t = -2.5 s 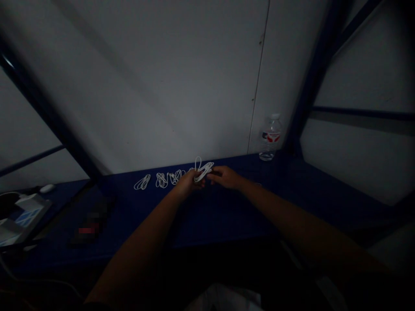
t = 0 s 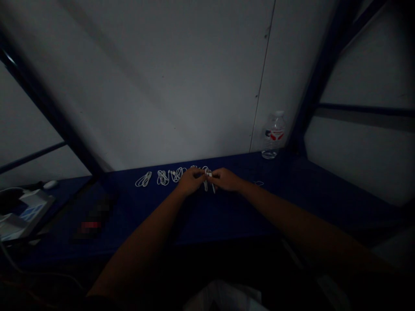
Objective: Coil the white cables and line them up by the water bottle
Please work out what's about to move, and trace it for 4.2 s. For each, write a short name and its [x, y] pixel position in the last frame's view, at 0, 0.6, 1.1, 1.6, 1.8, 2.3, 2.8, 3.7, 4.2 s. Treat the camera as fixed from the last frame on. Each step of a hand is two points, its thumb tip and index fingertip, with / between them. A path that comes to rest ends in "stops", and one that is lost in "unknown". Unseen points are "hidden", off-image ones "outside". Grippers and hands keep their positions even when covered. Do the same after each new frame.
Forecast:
white charging cable: [209, 179] [209, 176] [208, 181] [208, 182] [207, 181] [209, 178] [207, 180] [209, 179] [213, 171]
left hand: [206, 175]/[207, 174] [206, 176]/[208, 173] [205, 173]/[203, 175] [207, 175]/[207, 182] [206, 177]/[205, 180] [200, 177]/[198, 177] [198, 178]/[199, 179] [173, 167]/[173, 170] [160, 152]/[166, 157]
right hand: [205, 178]/[209, 184] [206, 176]/[208, 180] [207, 178]/[211, 185] [205, 181]/[209, 186] [206, 179]/[208, 184] [212, 173]/[213, 177] [221, 157]/[220, 163] [256, 141]/[251, 142] unknown

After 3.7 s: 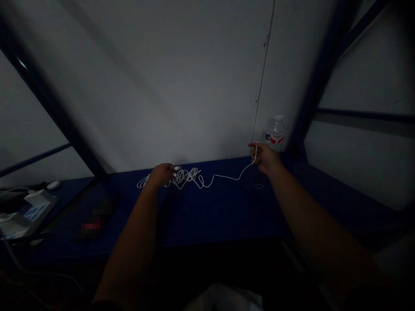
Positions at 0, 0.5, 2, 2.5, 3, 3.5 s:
white charging cable: [209, 181] [214, 173] [217, 191] [209, 185] stops
left hand: [174, 169]/[174, 171] [162, 154]/[168, 159] [203, 172]/[205, 172] [204, 173]/[201, 173] [202, 170]/[196, 173] [204, 172]/[204, 174]

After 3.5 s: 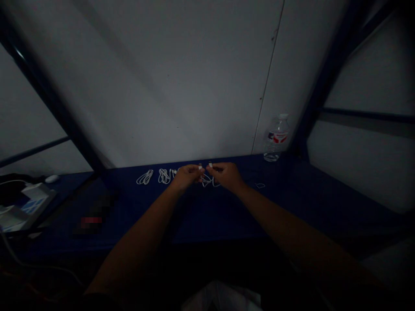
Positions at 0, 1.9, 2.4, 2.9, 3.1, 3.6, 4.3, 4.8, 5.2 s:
white charging cable: [207, 181] [211, 175] [208, 176] [199, 175] [198, 177] [197, 177] [203, 179] [195, 174] [201, 174]
left hand: [205, 170]/[204, 172] [151, 155]/[156, 155] [189, 183]/[190, 182] [191, 165]/[195, 170] [188, 161]/[190, 168] [193, 171]/[185, 167] [198, 168]/[198, 168] [187, 158]/[190, 160] [194, 160]/[198, 163]

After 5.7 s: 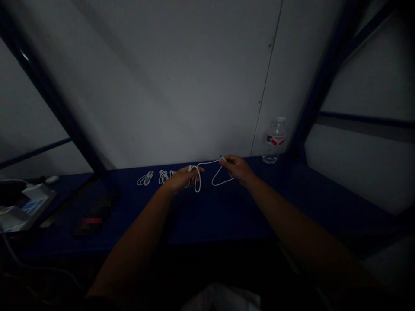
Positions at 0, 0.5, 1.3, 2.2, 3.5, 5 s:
white charging cable: [200, 174] [205, 171] [203, 167] [197, 172] [196, 171] [190, 171]
left hand: [201, 171]/[203, 172] [200, 173]/[200, 172] [200, 170]/[201, 167] [199, 164]/[200, 169] [184, 157]/[207, 171] [190, 160]/[196, 163]
right hand: [220, 161]/[222, 162] [231, 153]/[234, 154] unknown

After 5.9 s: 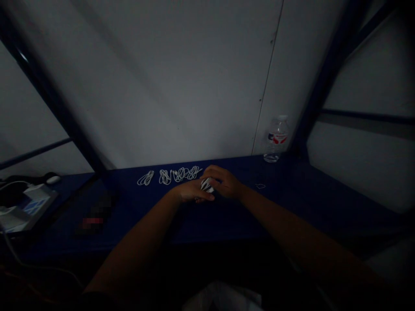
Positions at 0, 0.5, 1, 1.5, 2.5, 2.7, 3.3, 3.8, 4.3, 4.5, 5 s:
white charging cable: [207, 185] [212, 181] [210, 171] [206, 189] [211, 184] [212, 186] [209, 186] [209, 189] [212, 185] [211, 184] [209, 181]
left hand: [214, 200]/[210, 195] [216, 197]/[218, 187] [201, 165]/[221, 176] [207, 176]/[213, 192] [223, 197]/[220, 192] [220, 198]/[218, 195] [219, 202]/[219, 199] [215, 203]/[215, 201] [214, 201]/[213, 196] [211, 204]/[208, 199] [213, 185]/[212, 180]
right hand: [209, 185]/[201, 180] [205, 185]/[206, 182] [209, 179]/[210, 175] [212, 177]/[207, 170] [209, 169]/[209, 176] [206, 175]/[211, 179] [205, 191]/[200, 188] [206, 186]/[213, 187] [206, 188]/[203, 182] [206, 190]/[207, 188] [206, 173]/[212, 184]

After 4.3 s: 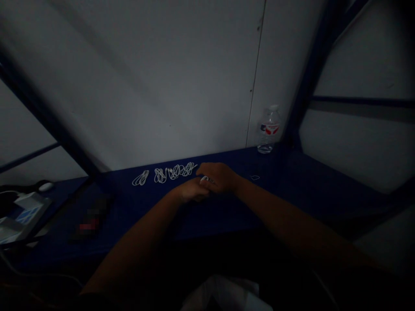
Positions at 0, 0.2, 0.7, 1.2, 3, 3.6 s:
white charging cable: [206, 181] [205, 180] [204, 178] [210, 172] [199, 166] [198, 166]
thin rubber band: [255, 177] [255, 177] [255, 177] [255, 177] [201, 176] [202, 177]
left hand: [209, 197]/[208, 191] [206, 200]/[204, 195] [209, 180]/[208, 176] [212, 177]/[210, 173] [200, 166]/[202, 172] [200, 168]/[200, 170]
right hand: [200, 185]/[198, 179] [200, 187]/[202, 184] [200, 169]/[208, 180] [206, 162]/[212, 175] [204, 172]/[205, 172] [203, 175]/[203, 174]

